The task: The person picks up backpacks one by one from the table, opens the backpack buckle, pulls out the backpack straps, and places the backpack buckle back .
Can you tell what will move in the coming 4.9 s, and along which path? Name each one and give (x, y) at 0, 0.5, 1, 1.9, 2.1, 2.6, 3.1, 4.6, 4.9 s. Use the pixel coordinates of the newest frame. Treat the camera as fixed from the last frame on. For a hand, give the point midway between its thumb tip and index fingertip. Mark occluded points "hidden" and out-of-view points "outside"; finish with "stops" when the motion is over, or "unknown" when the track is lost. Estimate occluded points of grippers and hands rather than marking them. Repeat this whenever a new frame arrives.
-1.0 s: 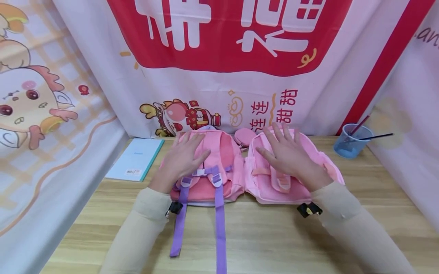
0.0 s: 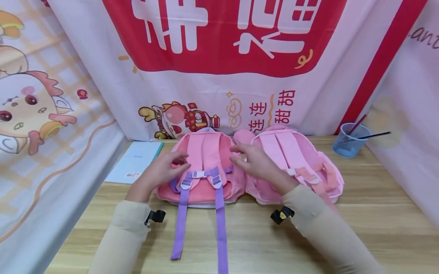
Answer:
left hand: (187, 161) (188, 168) (192, 173) (193, 175) (194, 174) (193, 172) (195, 172) (192, 172) (191, 171)
right hand: (226, 153) (216, 163) (205, 171) (199, 174) (198, 173) (197, 171) (199, 171) (200, 167) (204, 166)

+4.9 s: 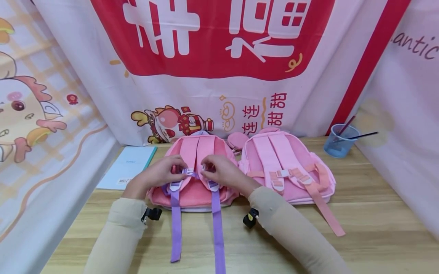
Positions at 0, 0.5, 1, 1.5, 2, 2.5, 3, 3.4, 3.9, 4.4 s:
left hand: (185, 175) (185, 174) (185, 172) (182, 168) stops
right hand: (198, 170) (203, 178) (199, 173) (189, 173) (188, 167) stops

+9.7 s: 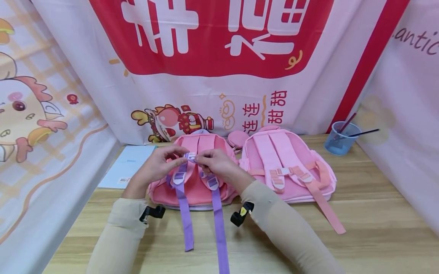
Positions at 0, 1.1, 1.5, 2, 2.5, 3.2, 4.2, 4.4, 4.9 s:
right hand: (191, 160) (194, 159) (192, 158) (192, 160) (195, 159) (193, 159) (197, 157) stops

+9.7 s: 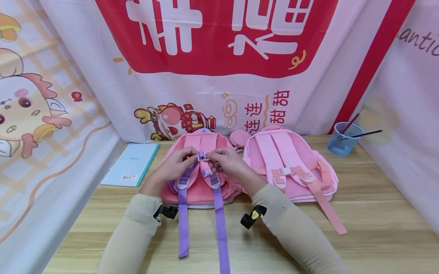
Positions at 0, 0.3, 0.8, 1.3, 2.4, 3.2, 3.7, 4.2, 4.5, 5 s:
left hand: (196, 158) (195, 158) (195, 159) (197, 161) (194, 173) (193, 173) (194, 174) (200, 167) (207, 162) (225, 160)
right hand: (203, 157) (206, 154) (211, 154) (210, 153) (233, 171) (235, 174) (235, 173) (241, 168) (251, 165) (274, 159)

